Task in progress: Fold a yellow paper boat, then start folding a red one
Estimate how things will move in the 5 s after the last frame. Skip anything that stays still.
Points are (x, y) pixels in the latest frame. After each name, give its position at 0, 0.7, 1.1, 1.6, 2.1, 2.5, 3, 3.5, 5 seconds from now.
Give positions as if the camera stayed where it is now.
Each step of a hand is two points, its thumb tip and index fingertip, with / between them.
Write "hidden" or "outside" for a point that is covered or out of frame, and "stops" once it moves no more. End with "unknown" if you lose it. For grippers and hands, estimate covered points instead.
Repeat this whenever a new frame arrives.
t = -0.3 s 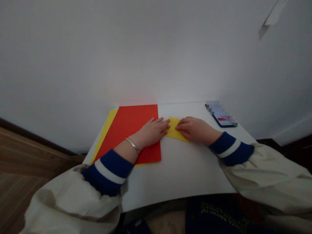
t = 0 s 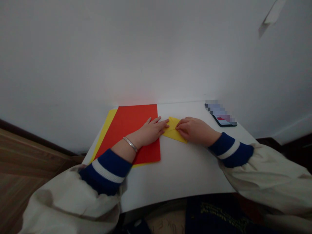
folded yellow paper: (175, 129) (175, 130) (174, 132) (172, 128) (173, 123) (173, 127) (173, 128) (173, 125) (170, 130)
left hand: (164, 129)/(169, 121) (163, 131)/(167, 127) (162, 131)/(165, 128) (161, 123)/(162, 113) (164, 125)/(164, 122) (162, 127)/(162, 127) (161, 130)/(167, 128) (168, 133)/(171, 131) (164, 130)/(157, 136)
right hand: (179, 130)/(176, 132) (189, 121)/(191, 125) (182, 128)/(184, 126) (181, 121)/(183, 115) (181, 127)/(182, 126) (180, 134)/(172, 127) (183, 130)/(177, 129) (181, 130)/(176, 129) (181, 134)/(183, 136)

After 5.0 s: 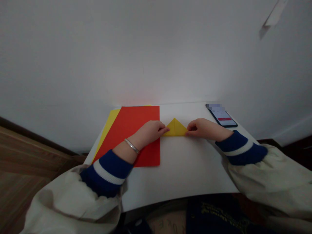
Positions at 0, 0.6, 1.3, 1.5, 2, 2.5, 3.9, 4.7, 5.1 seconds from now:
left hand: (169, 129)/(162, 135) (168, 128)/(162, 133) (166, 129)/(161, 134) (167, 128)/(163, 133) (166, 129)/(162, 132) (165, 130)/(157, 132) (171, 127)/(166, 126) (175, 128)/(166, 131) (175, 131)/(174, 126)
right hand: (186, 134)/(188, 136) (190, 129)/(191, 131) (191, 133)/(193, 134) (186, 129)/(186, 127) (182, 126)/(187, 130) (182, 126)/(187, 130) (181, 126)/(185, 126) (187, 123)/(187, 125) (186, 122)/(187, 125)

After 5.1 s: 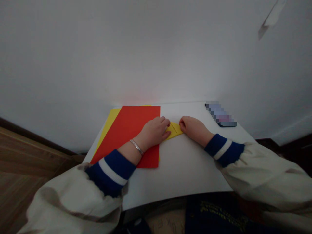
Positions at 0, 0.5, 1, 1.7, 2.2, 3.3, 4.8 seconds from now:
left hand: (170, 132)/(169, 127) (171, 131)/(172, 123) (171, 132)/(171, 121) (171, 132)/(171, 121) (168, 130)/(171, 120) (167, 128)/(170, 120) (166, 134)/(168, 123)
right hand: (181, 123)/(182, 126) (178, 126)/(177, 127) (175, 133)/(174, 134) (177, 130)/(174, 131) (180, 126)/(181, 128) (184, 126)/(186, 129) (180, 127)/(181, 123)

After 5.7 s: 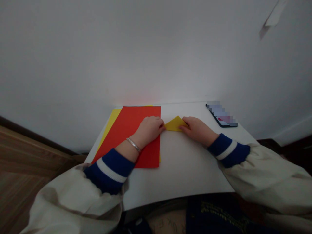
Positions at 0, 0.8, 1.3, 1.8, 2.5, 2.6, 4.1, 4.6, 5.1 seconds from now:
left hand: (165, 127)/(161, 128) (163, 127)/(158, 129) (160, 127)/(160, 125) (165, 126)/(171, 122) (160, 126)/(168, 123) (159, 125)/(168, 123) (176, 134)/(178, 119) (177, 131)/(181, 120) (171, 129)/(179, 118)
right hand: (180, 127)/(183, 128) (180, 128)/(182, 126) (180, 129)/(171, 129) (177, 131)/(166, 128) (181, 130)/(175, 131) (180, 130)/(175, 128) (174, 130)/(169, 116) (175, 129)/(169, 118) (180, 124)/(169, 117)

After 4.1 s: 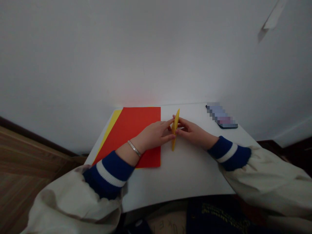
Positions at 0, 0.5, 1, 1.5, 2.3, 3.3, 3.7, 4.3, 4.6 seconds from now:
left hand: (176, 136)/(178, 121) (177, 133)/(181, 122) (171, 130)/(179, 119) (164, 132)/(175, 123) (168, 140)/(176, 130) (175, 137)/(173, 123) (173, 136)/(171, 124) (177, 137)/(168, 124) (176, 136)/(168, 124)
right hand: (174, 132)/(169, 118) (175, 131)/(169, 119) (180, 126)/(169, 119) (184, 127)/(173, 123) (179, 134)/(174, 128) (174, 139)/(171, 127) (176, 136)/(179, 131) (177, 136)/(184, 133) (176, 136)/(185, 133)

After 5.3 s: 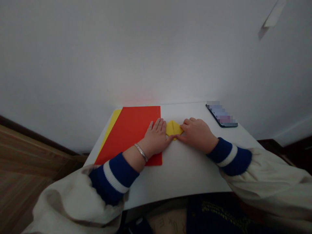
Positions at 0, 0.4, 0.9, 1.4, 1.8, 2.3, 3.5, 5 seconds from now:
folded yellow paper: (174, 129) (174, 129) (175, 124) (175, 120) (175, 120) (175, 124) (175, 126) (173, 128)
left hand: (175, 135)/(166, 122) (171, 131)/(168, 122) (168, 121)/(170, 121) (167, 121)/(167, 124) (171, 127)/(168, 124) (170, 122)/(169, 126) (171, 125)/(172, 122) (168, 123)/(171, 122)
right hand: (174, 135)/(182, 130) (176, 133)/(178, 123) (181, 122)/(181, 124) (180, 121)/(183, 123) (178, 127)/(180, 124) (177, 131)/(176, 127) (178, 125)/(179, 129) (177, 124)/(174, 125)

